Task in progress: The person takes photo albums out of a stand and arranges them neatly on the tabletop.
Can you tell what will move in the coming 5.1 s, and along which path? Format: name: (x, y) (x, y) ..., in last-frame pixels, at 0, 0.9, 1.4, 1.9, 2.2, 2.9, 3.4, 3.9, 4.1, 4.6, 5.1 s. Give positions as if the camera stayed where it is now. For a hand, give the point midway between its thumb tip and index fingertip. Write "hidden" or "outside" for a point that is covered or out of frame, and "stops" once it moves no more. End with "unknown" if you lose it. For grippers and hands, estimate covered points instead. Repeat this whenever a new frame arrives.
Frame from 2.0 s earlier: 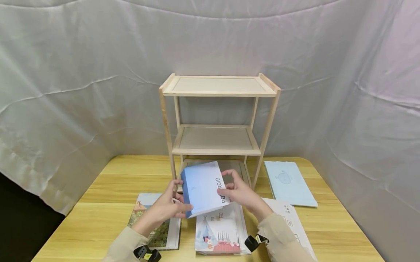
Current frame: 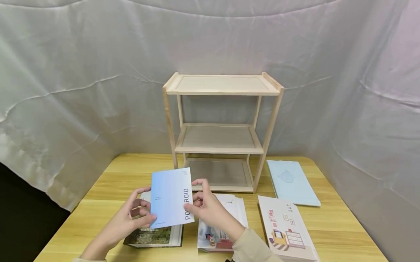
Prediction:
blue and white Polaroid photo album: (172, 197) (147, 201) (141, 197) (139, 189) (144, 183) (144, 176) (147, 174) (148, 172) (150, 172) (152, 173) hidden
left hand: (155, 201) (130, 204) (124, 199) (126, 192) (131, 187) (132, 179) (134, 176) (136, 173) stops
right hand: (188, 195) (165, 200) (158, 197) (157, 192) (157, 187) (156, 180) (158, 178) stops

